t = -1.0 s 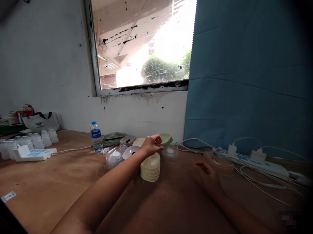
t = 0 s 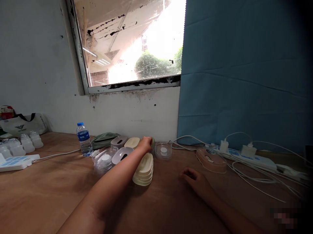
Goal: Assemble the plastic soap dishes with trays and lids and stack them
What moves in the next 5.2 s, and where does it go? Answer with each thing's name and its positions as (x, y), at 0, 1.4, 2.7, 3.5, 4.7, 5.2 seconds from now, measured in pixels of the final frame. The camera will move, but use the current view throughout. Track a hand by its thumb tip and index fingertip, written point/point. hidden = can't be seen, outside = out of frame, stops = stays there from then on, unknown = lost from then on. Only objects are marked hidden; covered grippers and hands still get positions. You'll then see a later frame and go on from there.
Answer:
green slotted soap dish: (153, 142) (148, 139) (145, 145) stops
pink slotted soap dish: (211, 161) (211, 161) (203, 158) (183, 221) (169, 217) (169, 214)
clear lid with round sticker: (210, 158) (210, 158) (203, 155) (176, 214) (197, 205) (188, 200)
cream soap tray: hidden hidden hidden (178, 223) (163, 218) (164, 216)
left hand: (149, 149)/(152, 146) (151, 150)/(153, 146) (155, 211)/(159, 208) outside/(159, 185) outside/(156, 212) outside/(162, 218)
right hand: (182, 174)/(182, 177) (181, 174)/(182, 177) (198, 156)/(208, 151) outside/(181, 204) (214, 188)/(213, 187) unknown

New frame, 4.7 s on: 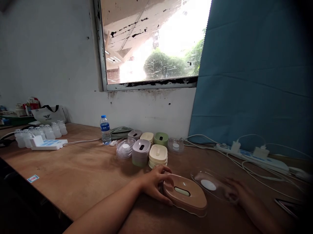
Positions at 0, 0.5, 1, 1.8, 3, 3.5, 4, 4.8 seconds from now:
pink slotted soap dish: (185, 194) (186, 192) (185, 188) (184, 183) (177, 178) (179, 183) (185, 195) (183, 194)
clear lid with round sticker: (211, 186) (203, 181) (196, 177) stops
cream soap tray: (182, 192) (183, 191) hidden hidden (187, 214) (209, 167) (192, 155) (157, 150)
left hand: (171, 211)/(175, 188) (176, 205)/(181, 192) unknown

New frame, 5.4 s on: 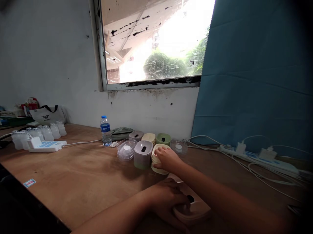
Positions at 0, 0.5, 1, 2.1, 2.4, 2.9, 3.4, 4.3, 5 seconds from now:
pink slotted soap dish: (192, 201) (192, 201) (192, 200) (193, 197) (193, 197) (192, 195) (191, 195) (183, 167) (183, 165)
clear lid with round sticker: (205, 182) (205, 182) (202, 181) (199, 174) (206, 165) (185, 144) (180, 143) stops
left hand: outside/(188, 208) (179, 233)/(192, 208) (176, 223)/(186, 209) (191, 232)/(187, 210) (190, 233)/(187, 210) (188, 228)/(188, 209) (186, 224)/(190, 209) (190, 182)/(191, 179) (184, 187)/(187, 186)
right hand: (155, 166)/(156, 156) (176, 159)/(176, 154) (218, 188)/(212, 188) (214, 187)/(212, 186) (213, 178)/(209, 174) (188, 151)/(185, 150) (183, 149)/(179, 149) (197, 169)/(193, 166) (204, 176)/(204, 176)

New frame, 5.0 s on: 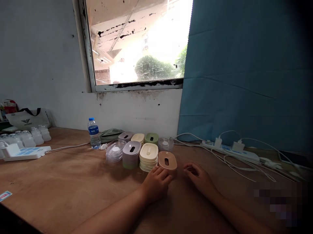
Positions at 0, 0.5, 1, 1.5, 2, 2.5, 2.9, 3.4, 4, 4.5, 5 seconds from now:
pink slotted soap dish: (167, 162) (168, 164) (168, 164) (168, 164) (168, 164) (168, 164) (167, 163) (177, 169) (173, 207) (172, 194) (172, 194)
left hand: (168, 182)/(170, 181) (149, 176)/(147, 177) (149, 177)/(147, 179) (150, 178)/(148, 179) (150, 179)/(149, 181) (151, 181)/(150, 183) (152, 182)/(151, 184) (154, 178)/(151, 180) (165, 223)/(172, 191) (172, 212)/(165, 192) (158, 178)/(159, 175)
right hand: (186, 170)/(186, 170) (206, 177)/(214, 184) (207, 176)/(215, 184) (207, 176)/(215, 184) (208, 176)/(216, 183) (207, 177)/(214, 183) (176, 176)/(175, 165) (182, 185)/(179, 175) outside/(180, 215) (176, 151)/(170, 146) (168, 145)/(168, 144)

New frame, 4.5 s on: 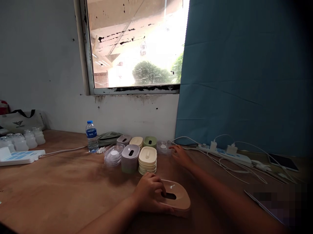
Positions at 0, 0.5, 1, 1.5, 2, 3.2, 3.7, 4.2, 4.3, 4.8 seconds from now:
pink slotted soap dish: (172, 198) (171, 198) (171, 198) (174, 205) (203, 173) (183, 202) (183, 202) (180, 196) (180, 196) (183, 199)
clear lid with round sticker: (164, 146) (164, 146) (162, 146) (166, 147) (166, 147) (166, 147) (166, 147) (163, 146) (164, 146) (185, 155)
cream soap tray: (148, 155) (148, 155) (148, 155) (148, 152) (189, 195) (183, 203) (182, 201) (178, 195) (178, 195) (182, 197)
left hand: (172, 216)/(165, 196) (158, 182)/(158, 179) (144, 166)/(151, 159) (147, 167)/(152, 164) (168, 203)/(173, 208) (169, 221)/(171, 194) (169, 218)/(170, 196) (168, 212)/(169, 192) (168, 212)/(168, 192) (173, 212)/(172, 184)
right hand: (174, 154)/(169, 149) (167, 149)/(167, 147) (169, 154)/(165, 153) (188, 231)/(173, 184) (212, 190)/(208, 163) outside/(182, 187) (183, 172)/(179, 161) (168, 151)/(164, 151) (167, 150)/(165, 151) (203, 166)/(200, 166)

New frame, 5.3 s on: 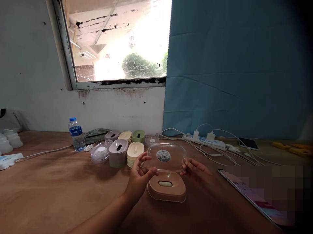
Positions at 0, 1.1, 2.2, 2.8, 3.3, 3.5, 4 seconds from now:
pink slotted soap dish: (166, 186) (167, 186) (181, 144) (184, 145) stops
clear lid with round sticker: (166, 157) (166, 178) (182, 141) stops
left hand: (155, 168)/(147, 152) (156, 174)/(151, 172) (146, 172)/(143, 172) (142, 169)/(143, 168) (135, 160)/(140, 155) (135, 159)/(140, 155) (136, 158)/(140, 158)
right hand: (188, 163)/(185, 165) (183, 199)/(176, 175) (179, 147)/(185, 141) (154, 145)/(154, 141) (152, 143)/(151, 140) (146, 139)/(143, 137) (137, 138)/(138, 136)

